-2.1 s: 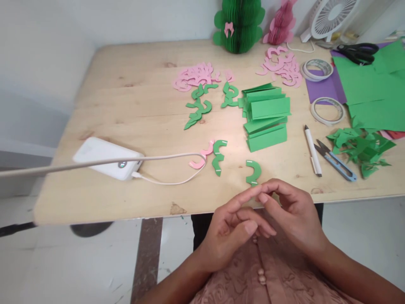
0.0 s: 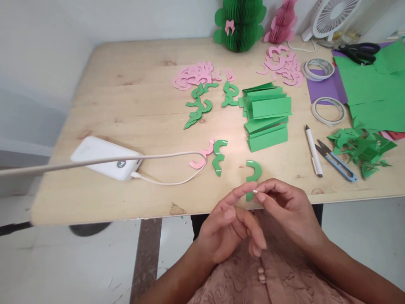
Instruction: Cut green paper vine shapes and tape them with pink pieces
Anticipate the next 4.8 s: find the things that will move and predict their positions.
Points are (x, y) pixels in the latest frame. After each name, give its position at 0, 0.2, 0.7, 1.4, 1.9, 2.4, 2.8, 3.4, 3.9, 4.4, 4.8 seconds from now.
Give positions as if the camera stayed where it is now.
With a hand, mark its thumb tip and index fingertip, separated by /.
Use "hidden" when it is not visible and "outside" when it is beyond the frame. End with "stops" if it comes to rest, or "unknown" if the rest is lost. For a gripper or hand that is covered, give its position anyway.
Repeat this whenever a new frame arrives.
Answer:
small white tape strip: (255, 192) (255, 191) (254, 195) (252, 200) (252, 202) (256, 207) (256, 208) (256, 206) (261, 201) (265, 197) (265, 193)
left hand: (232, 208)/(255, 184) (239, 205)/(254, 191) (251, 197)/(249, 195) (256, 200)/(251, 208) (254, 200)/(249, 211) (251, 208)/(253, 219) (254, 209)/(255, 220) (255, 210)/(258, 214) (245, 214)/(254, 207) (250, 205)/(256, 200) (257, 198)/(260, 197)
right hand: (257, 194)/(257, 199) (258, 194)/(256, 197) (263, 201)/(257, 205) (263, 202)/(256, 204) (269, 209)/(266, 215) (265, 207)/(260, 206) (259, 207)/(259, 213) (261, 205)/(260, 213) (265, 200)/(264, 207) (270, 196)/(269, 201) (270, 192)/(270, 197)

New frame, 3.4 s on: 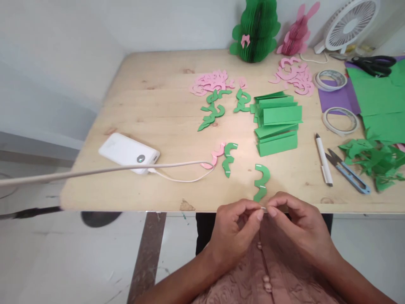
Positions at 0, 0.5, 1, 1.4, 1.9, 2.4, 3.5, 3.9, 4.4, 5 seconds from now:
small white tape strip: (263, 209) (268, 204) (273, 200) (273, 197) (273, 194) (272, 194) (271, 196) stops
left hand: (262, 212)/(265, 216) (252, 215)/(261, 210) (257, 207)/(263, 203) (264, 201)/(267, 200) (259, 206)/(265, 201) (261, 210)/(267, 203) (258, 213)/(267, 203) stops
right hand: (268, 208)/(267, 215) (272, 203)/(271, 210) (277, 200)/(276, 205) (277, 196)/(277, 201) (277, 194)/(276, 199) (275, 194)/(275, 199) (275, 195)/(274, 201) (275, 196)/(273, 201) (275, 197)/(274, 204) (273, 199)/(272, 205)

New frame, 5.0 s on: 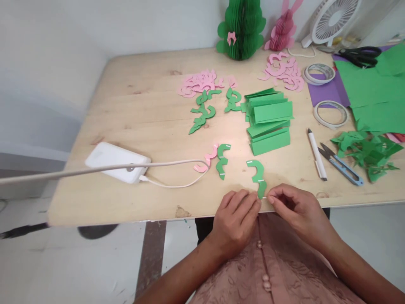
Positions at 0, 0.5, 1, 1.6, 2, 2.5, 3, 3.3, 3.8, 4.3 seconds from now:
left hand: (252, 213)/(262, 204) (252, 213)/(262, 204) (251, 213)/(262, 204) (254, 214)/(263, 205) (254, 215)/(264, 207) (226, 197)/(234, 184) (222, 194)/(228, 178) (238, 188)/(249, 176) (263, 176)/(263, 170) (261, 177)/(260, 173)

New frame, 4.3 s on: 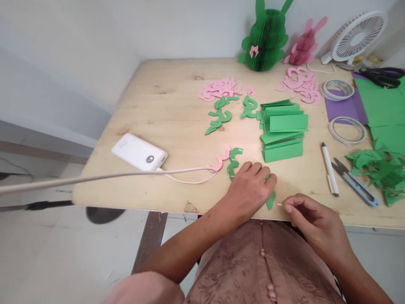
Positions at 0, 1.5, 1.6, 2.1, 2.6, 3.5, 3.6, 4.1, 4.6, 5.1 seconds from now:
green wavy paper vine cutout: (270, 187) (266, 196) (266, 194) (265, 196) (267, 199) (270, 199) stops
small white tape strip: (280, 204) (287, 203) (287, 202) (284, 200) (282, 195) (275, 186) (275, 185) (272, 184) stops
left hand: (270, 184)/(269, 181) (256, 197)/(253, 201) (256, 197)/(252, 203) (260, 204)/(258, 210) (262, 206)/(260, 212) (262, 208)/(270, 199) stops
right hand: (285, 205)/(282, 210) (292, 205)/(291, 210) (292, 204)/(291, 210) (290, 201)/(288, 205) (287, 196)/(285, 200) (277, 186)/(276, 190) (277, 185)/(276, 190) (276, 187)/(274, 191) stops

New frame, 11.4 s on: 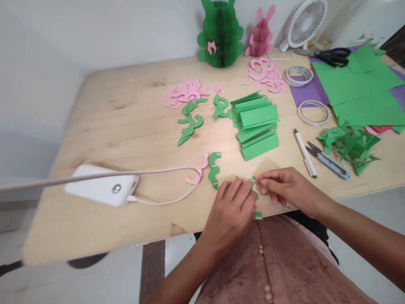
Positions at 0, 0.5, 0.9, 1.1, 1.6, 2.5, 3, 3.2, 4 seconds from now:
right hand: (258, 183)/(261, 193) (258, 184)/(259, 191) (259, 183)/(258, 189) (261, 185)/(257, 187) (268, 186)/(259, 183) (261, 181)/(259, 183) (259, 183)/(258, 186) stops

